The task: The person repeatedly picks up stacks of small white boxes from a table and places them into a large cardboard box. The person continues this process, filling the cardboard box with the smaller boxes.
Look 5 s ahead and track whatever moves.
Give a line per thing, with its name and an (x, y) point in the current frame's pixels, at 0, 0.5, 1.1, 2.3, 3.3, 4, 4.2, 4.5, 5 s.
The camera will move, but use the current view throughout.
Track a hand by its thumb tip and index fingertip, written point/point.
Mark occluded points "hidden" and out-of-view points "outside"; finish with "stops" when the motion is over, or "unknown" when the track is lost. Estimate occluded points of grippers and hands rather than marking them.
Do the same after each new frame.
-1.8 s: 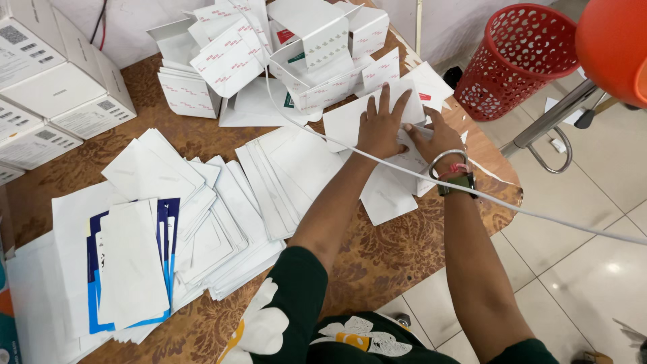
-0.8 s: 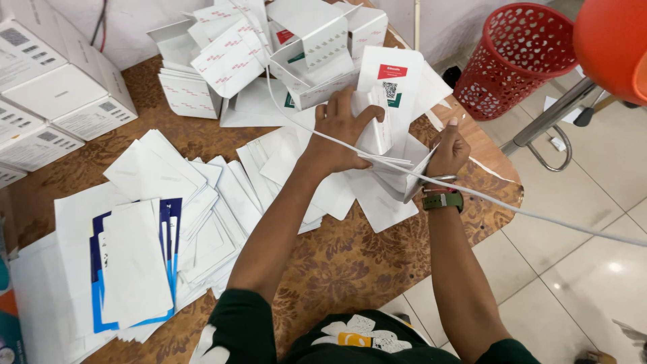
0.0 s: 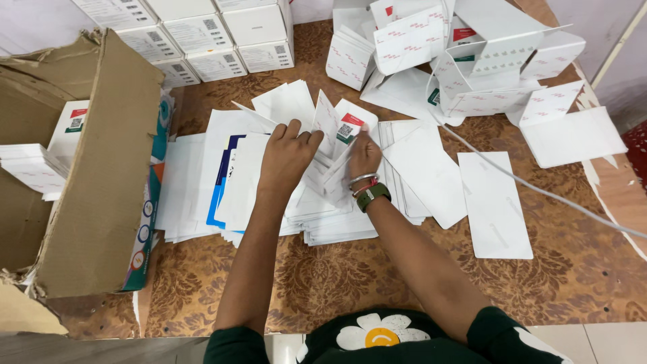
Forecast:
stack of white QR code stands: (334, 152) (324, 140) (309, 138) (226, 166) (264, 172) (263, 177) (265, 176) (278, 169) (268, 172)
left hand: (304, 145)/(310, 140) (305, 139)/(303, 111) (280, 147)/(260, 121) (246, 201)/(185, 166) (274, 205)/(228, 169) stops
right hand: (364, 128)/(354, 153) (369, 116)/(346, 113) (330, 122)/(356, 96) (292, 155)/(296, 129) (271, 151)/(271, 135) (286, 158)/(294, 145) (278, 153)/(290, 146) (255, 159)/(257, 157) (242, 176)/(231, 152)

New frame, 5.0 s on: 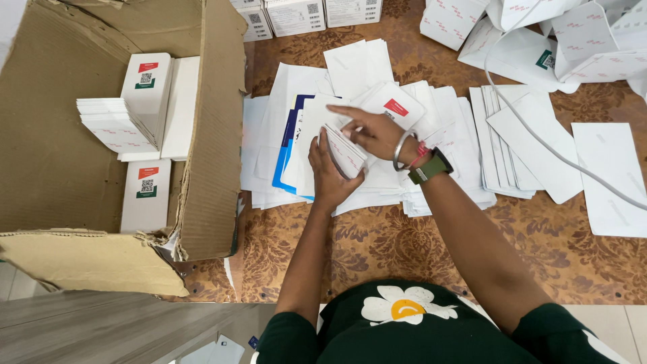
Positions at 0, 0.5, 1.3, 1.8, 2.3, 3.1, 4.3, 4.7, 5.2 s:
stack of white QR code stands: (366, 131) (364, 128) (345, 124) (352, 123) (345, 121) (345, 127) (46, 46) (113, 33) (168, 105)
left hand: (363, 171)/(321, 130) (365, 172)/(319, 129) (350, 163)/(298, 135) (365, 174)/(306, 135) (354, 169)/(305, 132) (359, 172)/(323, 134) outside (64, 69)/(62, 56) (119, 119)/(109, 80)
right hand: (345, 134)/(331, 108) (423, 159)/(422, 143) (380, 100)/(385, 93) (336, 135)/(334, 140) (325, 133)/(327, 143) (358, 145)/(338, 152) (64, 97)/(70, 71) (93, 78)/(99, 51) (157, 126)/(167, 111)

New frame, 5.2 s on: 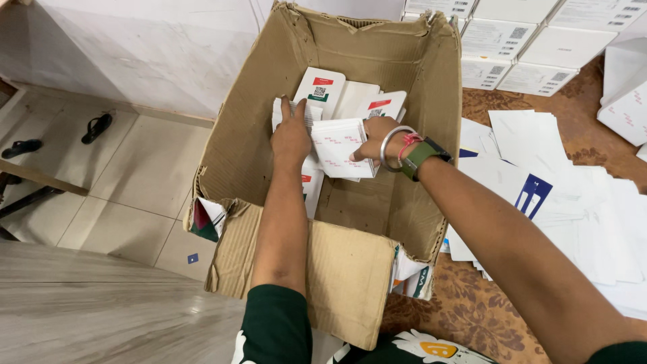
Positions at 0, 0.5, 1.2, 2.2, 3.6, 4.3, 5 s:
large open cardboard box: (329, 167) (329, 167) (329, 167) (329, 167) (334, 175) (261, 124) (261, 124)
left hand: (297, 136)/(302, 98) (304, 131)/(310, 103) (334, 156)/(350, 125) (327, 130)/(347, 109) (444, 186)/(453, 155) (543, 237)/(543, 213) outside
right hand: (353, 158)/(357, 144) (359, 167)/(374, 165) (368, 154)/(371, 152) (379, 133)/(383, 115) (504, 189)/(493, 177) (542, 229)/(543, 208) outside

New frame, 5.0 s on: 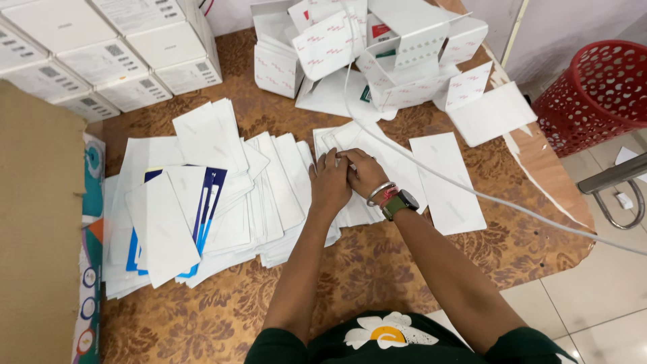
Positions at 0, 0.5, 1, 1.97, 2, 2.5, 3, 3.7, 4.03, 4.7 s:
white stand with perforated flap: (412, 28) (412, 28) (382, 61) (293, 138) (292, 135) (300, 128) (300, 128) (280, 155) (247, 140) hidden
white L-shaped QR code stand: (463, 40) (470, 21) (440, 23) stops
white L-shaped QR code stand: (487, 106) (487, 106) (487, 106) (487, 106) (487, 106) (495, 103) (480, 99) (365, 125) (323, 143) (356, 156)
nested bunch of white QR code stands: (329, 40) (344, 19) (318, 59) (240, 134) (238, 133) (198, 137) stops
left hand: (345, 177)/(347, 157) (345, 61)/(303, 22) (302, 77)/(294, 71) (239, 162)/(228, 142) (252, 163)/(244, 143) (380, 157)/(376, 134) (381, 160)/(377, 138) (343, 156)/(327, 141) (266, 170)/(258, 151) (308, 93)/(309, 78)
right hand: (349, 169)/(339, 153) (463, 22)/(487, 9) (412, 46)/(408, 54) (311, 125)/(313, 119) (311, 125)/(312, 117) (442, 116)/(463, 99) (445, 82)/(464, 81) (378, 149)/(381, 142) (333, 180)/(330, 164) (405, 88)/(411, 72)

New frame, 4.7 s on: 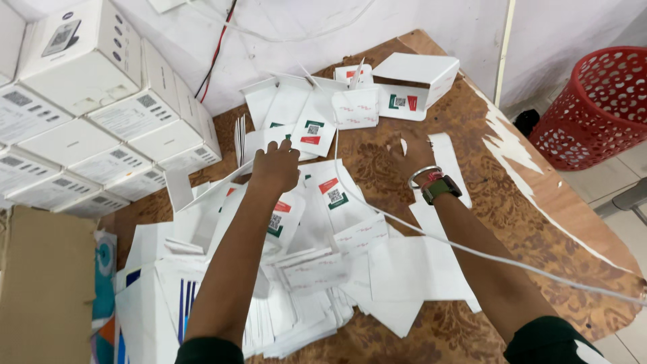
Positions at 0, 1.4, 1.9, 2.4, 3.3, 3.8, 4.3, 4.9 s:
white stand with perforated flap: hidden (235, 244) (235, 244) (235, 244) (214, 257) (199, 266) (174, 277) (132, 295)
white L-shaped QR code stand: (414, 83) (387, 141) (409, 157) (402, 168) (226, 251) (69, 312) (116, 313) hidden
white L-shaped QR code stand: hidden hidden hidden hidden hidden (245, 234) (209, 250) (160, 301)
small bunch of white QR code stands: (354, 101) (349, 156) (360, 157) stops
left hand: (294, 170)/(293, 155) (312, 174)/(323, 156) (327, 206)/(328, 180) (336, 229)/(330, 206) (243, 306)/(151, 269) (115, 325)/(20, 336) (165, 333)/(80, 331) (179, 351)/(93, 332)
right hand: (389, 147)/(392, 132) (393, 170)/(384, 149) (444, 174)/(444, 160) (428, 184)/(413, 190) (231, 301)/(233, 291) (212, 293)/(218, 274) (191, 256)/(199, 244) (120, 322)/(131, 318)

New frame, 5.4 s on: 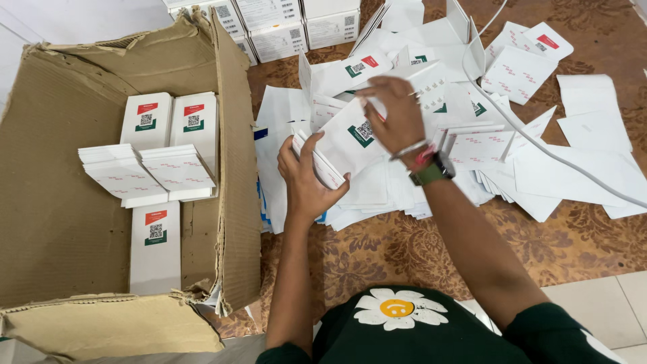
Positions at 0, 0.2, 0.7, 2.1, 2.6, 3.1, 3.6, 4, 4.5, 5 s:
white stand with perforated flap: (425, 86) (398, 90) (403, 128) hidden hidden hidden hidden hidden hidden hidden
white L-shaped QR code stand: (344, 142) (334, 145) (316, 140) (334, 141) (338, 140) (310, 162) (305, 170) (301, 175) (363, 227) (346, 217)
white L-shaped QR code stand: hidden hidden hidden (294, 113) (307, 109) (359, 73) (399, 157) (402, 162) (387, 192) (352, 186)
left hand: (347, 178)/(318, 135) (334, 174)/(297, 135) (324, 167)/(279, 135) (341, 166)/(280, 138) (346, 167)/(282, 132) (322, 162)/(266, 129) (321, 162)/(270, 129) (326, 180)/(282, 134) (333, 211)/(313, 148) (308, 202)/(291, 151)
right hand: (368, 106)/(364, 96) (407, 80)/(419, 66) (417, 111)/(425, 101) (326, 183)/(314, 156) (333, 188)/(323, 169) (383, 124)/(382, 107) (399, 135)/(406, 131) (412, 139)/(400, 143) (365, 179)/(370, 174) (405, 117)/(390, 113)

